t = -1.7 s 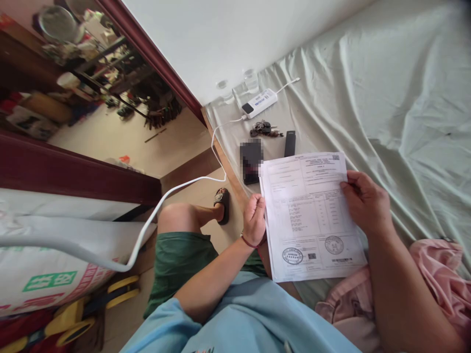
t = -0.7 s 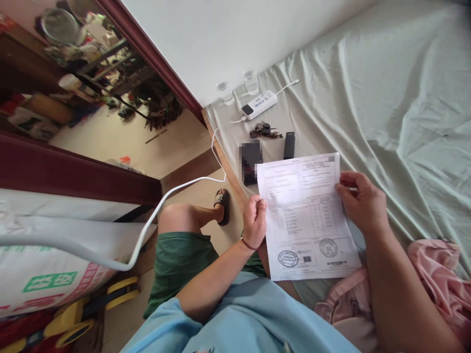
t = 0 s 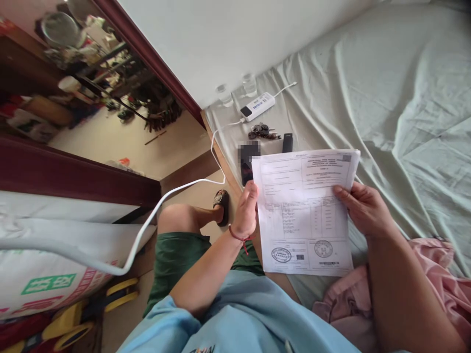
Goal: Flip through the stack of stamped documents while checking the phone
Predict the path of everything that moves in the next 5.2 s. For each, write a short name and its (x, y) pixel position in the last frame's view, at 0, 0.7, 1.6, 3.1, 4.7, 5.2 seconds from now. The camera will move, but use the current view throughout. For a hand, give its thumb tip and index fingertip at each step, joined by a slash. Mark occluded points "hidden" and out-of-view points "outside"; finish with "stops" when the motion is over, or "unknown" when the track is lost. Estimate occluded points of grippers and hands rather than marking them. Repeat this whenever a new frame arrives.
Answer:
stack of stamped white documents: (304, 211) (306, 216) (312, 217) (315, 214) (313, 206) (315, 203)
left hand: (255, 185)/(267, 184) (270, 179)/(279, 183) (271, 175)/(274, 174) (274, 169)/(290, 157) (267, 208)/(266, 207) (263, 206)/(261, 200)
right hand: (334, 188)/(326, 184) (338, 183)/(327, 183) (341, 185)/(340, 196) (342, 183)/(342, 191) (341, 182)/(339, 179) (346, 181)/(345, 173)

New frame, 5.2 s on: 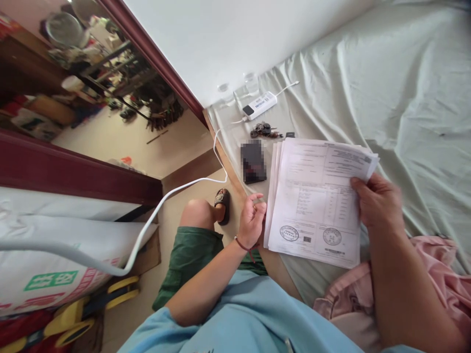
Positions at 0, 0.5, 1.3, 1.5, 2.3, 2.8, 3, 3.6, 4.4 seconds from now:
stack of stamped white documents: (317, 201) (323, 199) (318, 202) (318, 201) (316, 204) (323, 202) (323, 196) (323, 193) (317, 207)
left hand: (266, 203)/(263, 198) (269, 205)/(268, 205) (269, 205)/(273, 204) (269, 205)/(271, 201) (273, 208)/(267, 213) (269, 205)/(264, 196) (268, 205)/(269, 202) (270, 208)/(277, 207) (273, 210)/(274, 212)
right hand: (348, 179)/(348, 171) (355, 178)/(358, 171) (347, 180)/(346, 172) (347, 178)/(347, 170) (345, 179)/(345, 174) unknown

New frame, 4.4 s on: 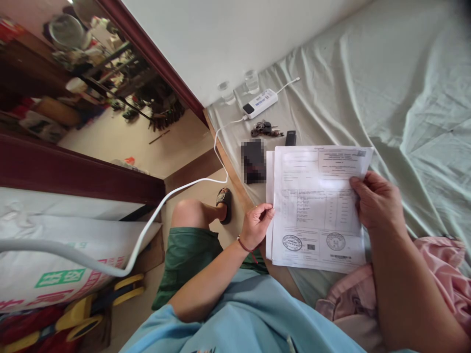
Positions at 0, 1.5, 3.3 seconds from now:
left hand: (274, 210)/(275, 212) (269, 205)/(266, 200) (272, 208)/(265, 191)

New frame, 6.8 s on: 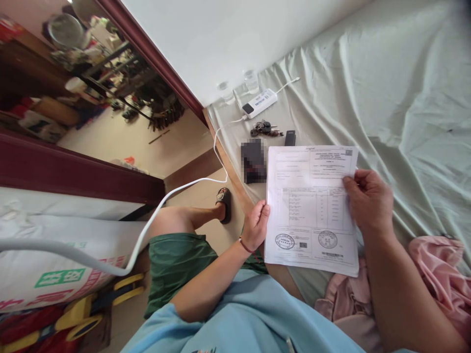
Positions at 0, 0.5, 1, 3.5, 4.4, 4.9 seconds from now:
left hand: (269, 205)/(272, 208) (269, 206)/(270, 209) (267, 208)/(270, 210) (267, 186)/(278, 188) (264, 186)/(270, 199) (265, 187)/(271, 199)

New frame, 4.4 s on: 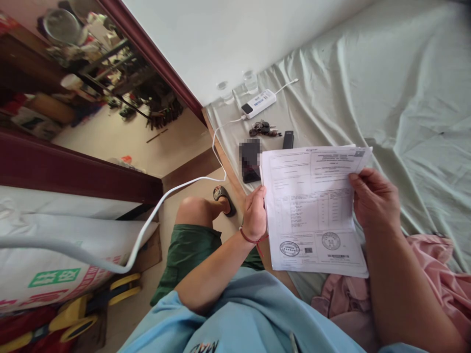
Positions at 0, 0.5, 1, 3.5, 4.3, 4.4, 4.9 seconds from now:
stack of stamped white documents: (313, 210) (314, 208) (313, 211) (311, 213) (309, 211) (306, 211) (301, 212)
left hand: (262, 186)/(268, 198) (263, 187)/(269, 198) (263, 185)/(270, 191) (269, 185)/(275, 192) (269, 188)/(274, 177) (267, 185)/(271, 176) (270, 185)/(270, 174)
right hand: (348, 175)/(352, 170) (350, 174)/(355, 172) (348, 175)/(348, 171) (342, 178)/(344, 179) (339, 180)/(330, 176) (335, 183)/(325, 179) (334, 185)/(322, 177)

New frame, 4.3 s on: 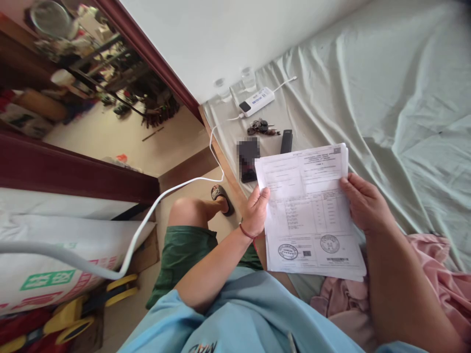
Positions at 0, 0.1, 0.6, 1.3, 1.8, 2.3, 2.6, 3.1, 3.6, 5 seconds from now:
stack of stamped white documents: (308, 211) (305, 211) (300, 212) (309, 217) (308, 219) (315, 217) stops
left hand: (268, 188)/(273, 177) (266, 185)/(270, 176) (269, 185)/(269, 174) (276, 187)/(284, 187) (274, 174)/(271, 186) (286, 174)/(278, 183) (281, 173)/(280, 181) (277, 176)/(281, 174) (272, 170)/(286, 166) (273, 167)/(289, 152)
right hand: (339, 180)/(329, 176) (335, 183)/(324, 179) (334, 185)/(322, 176) (340, 176)/(335, 172) (337, 179)/(326, 180) (342, 180)/(339, 188) (345, 178)/(348, 192) (345, 178)/(351, 194) unknown

